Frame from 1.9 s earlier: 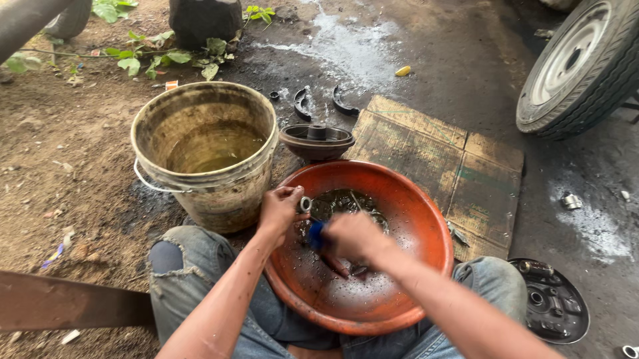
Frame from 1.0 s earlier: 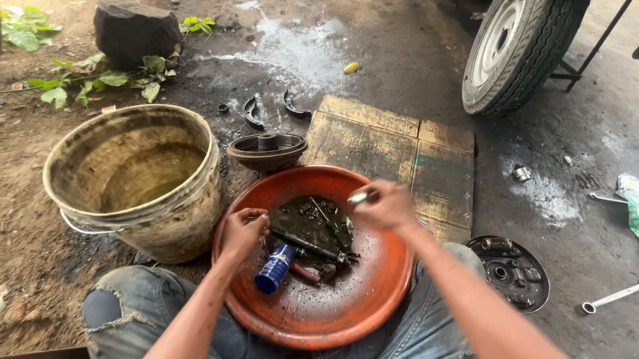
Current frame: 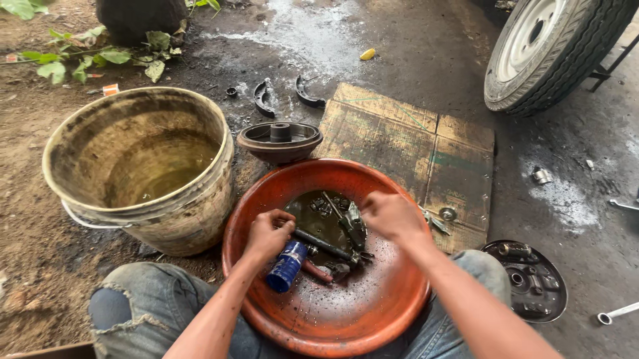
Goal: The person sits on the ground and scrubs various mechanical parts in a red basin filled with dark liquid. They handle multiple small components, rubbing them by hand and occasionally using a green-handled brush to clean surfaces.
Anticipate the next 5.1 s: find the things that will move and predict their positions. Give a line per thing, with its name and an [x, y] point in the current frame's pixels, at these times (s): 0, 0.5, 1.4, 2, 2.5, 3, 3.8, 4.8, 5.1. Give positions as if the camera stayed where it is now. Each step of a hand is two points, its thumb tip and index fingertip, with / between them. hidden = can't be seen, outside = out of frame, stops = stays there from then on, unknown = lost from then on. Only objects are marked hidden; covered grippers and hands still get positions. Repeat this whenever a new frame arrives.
small dark metal sleeve: hidden hidden [305, 208] [294, 233] [306, 242] [300, 243] [300, 242] [308, 246] [307, 246]
left hand: [292, 223]/[292, 220] [327, 215]/[328, 195] [310, 206]/[310, 204] [291, 238]/[294, 221] [306, 246]/[306, 231] [303, 243]/[302, 231] [297, 248]/[301, 231] [306, 239]/[307, 234] [302, 242]/[303, 235]
right hand: [365, 212]/[366, 207] [364, 231]/[374, 222] [343, 264]/[337, 252] [333, 235]/[335, 227] [315, 228]/[314, 232] [315, 233]/[317, 236] [340, 245]/[339, 237] [315, 245]/[312, 239] [314, 244]/[312, 238]

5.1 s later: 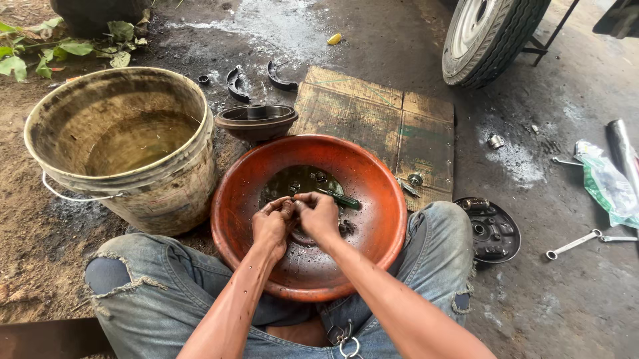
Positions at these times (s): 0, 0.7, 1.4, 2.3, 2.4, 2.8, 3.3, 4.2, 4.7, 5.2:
right hand: [301, 203]/[298, 198] [290, 201]/[290, 197] [319, 197]/[318, 186] [303, 197]/[300, 192] [302, 202]/[299, 195] [306, 214]/[298, 204] [302, 211]/[295, 207] [300, 213]/[288, 209] [308, 221]/[293, 215] [308, 223]/[294, 222]

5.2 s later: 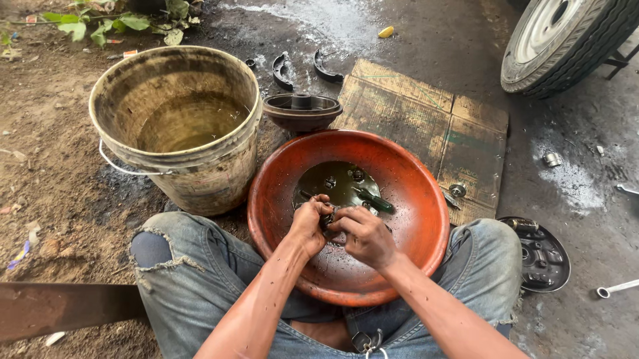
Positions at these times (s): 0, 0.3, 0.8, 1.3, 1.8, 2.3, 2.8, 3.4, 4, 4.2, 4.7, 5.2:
small dark metal sleeve: [327, 219] [325, 221] [324, 222] [327, 215] [324, 210] [319, 213] [333, 206] [331, 209] [330, 214] [326, 217] [330, 213] [334, 211]
left hand: [327, 210]/[326, 197] [329, 208]/[325, 198] [330, 206]/[323, 190] [320, 205]/[315, 195] [314, 197]/[326, 196] [317, 202]/[315, 194] [323, 200]/[332, 198] [321, 205]/[330, 204] [315, 202]/[329, 205] [316, 197]/[329, 208] [321, 196]/[333, 203] [324, 199]/[336, 205]
right hand: [349, 228]/[335, 226] [362, 207]/[350, 205] [364, 213]/[354, 205] [324, 211]/[326, 205] [360, 204]/[363, 194] [361, 211]/[357, 206] [345, 208]/[341, 205] [339, 217]/[337, 208] [340, 219]/[337, 215] [341, 225]/[331, 218] [339, 221]/[336, 216] [343, 218]/[340, 218]

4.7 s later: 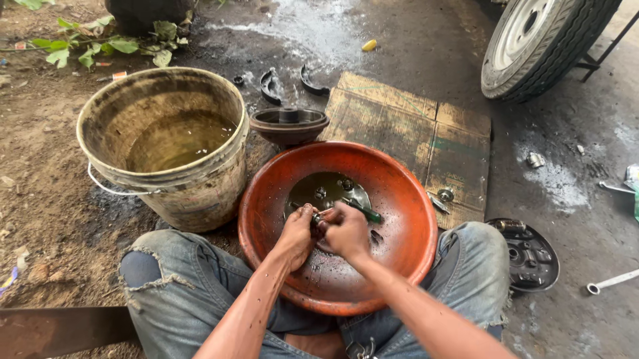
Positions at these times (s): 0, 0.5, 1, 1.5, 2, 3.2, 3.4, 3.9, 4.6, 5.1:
small dark metal sleeve: [316, 218] [320, 216] [321, 219] [311, 214] [303, 215] [301, 217] [301, 217] [303, 215] [303, 222] [303, 222]
left hand: [308, 201]/[319, 208] [311, 204]/[323, 210] [310, 206]/[322, 214] [299, 204]/[306, 205] [296, 205]/[303, 202] [298, 206]/[306, 204] [295, 207]/[301, 199] [294, 208]/[300, 203] [297, 212]/[302, 209] [297, 214]/[301, 211]
right hand: [326, 225]/[323, 221] [330, 222]/[327, 222] [328, 223]/[326, 218] [336, 217]/[334, 215] [343, 210]/[335, 203] [354, 219]/[342, 208] [351, 209]/[343, 203] [314, 219]/[313, 208] [313, 229]/[312, 223] [315, 224]/[315, 220]

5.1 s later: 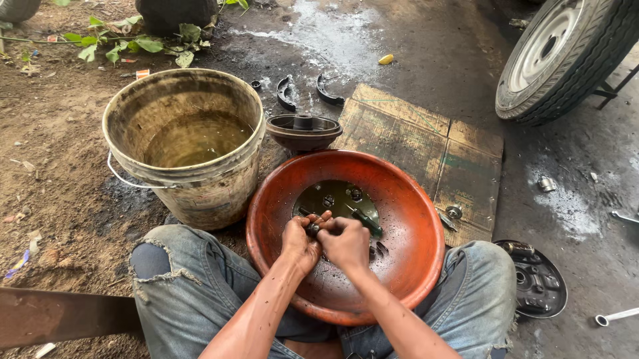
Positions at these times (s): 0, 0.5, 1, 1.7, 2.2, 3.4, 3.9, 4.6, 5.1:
small dark metal sleeve: [313, 229] [313, 224] [334, 226] [332, 223] [336, 234] [334, 231] [335, 233] [330, 224] [332, 227]
left hand: [308, 221]/[312, 218] [307, 214]/[318, 215] [329, 217]/[339, 223] [325, 218]/[330, 221] [338, 238]/[335, 228] [330, 222]/[323, 226] [331, 237]/[327, 229] [325, 219]/[337, 215] [327, 223]/[333, 214]
right hand: [325, 232]/[325, 228] [317, 235]/[321, 228] [349, 226]/[346, 222] [344, 236]/[344, 227] [342, 229]/[341, 248] [342, 243]/[346, 232] [343, 239]/[347, 245] [363, 252]/[367, 251] [337, 242]/[334, 228]

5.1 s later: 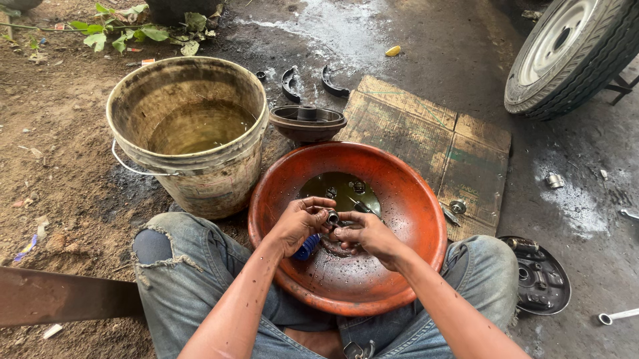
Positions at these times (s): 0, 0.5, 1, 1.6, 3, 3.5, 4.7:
small dark metal sleeve: [332, 218] [345, 200] [351, 198] [327, 213] [334, 221] hidden [324, 220]
green-handled screwdriver: [363, 208] [363, 208] [363, 208] [363, 208] [370, 209] [336, 223] [398, 197]
left hand: [327, 214]/[333, 205] [310, 199]/[311, 188] [321, 207]/[323, 196] [335, 224]/[332, 204] [336, 228]/[338, 215] [341, 224]/[341, 230] [347, 222]/[346, 215]
right hand: [336, 233]/[334, 219] [342, 204]/[342, 192] [354, 194]/[350, 203] [373, 225]/[382, 215] [353, 208]/[365, 199] [347, 230]/[327, 220] [389, 188]/[388, 193]

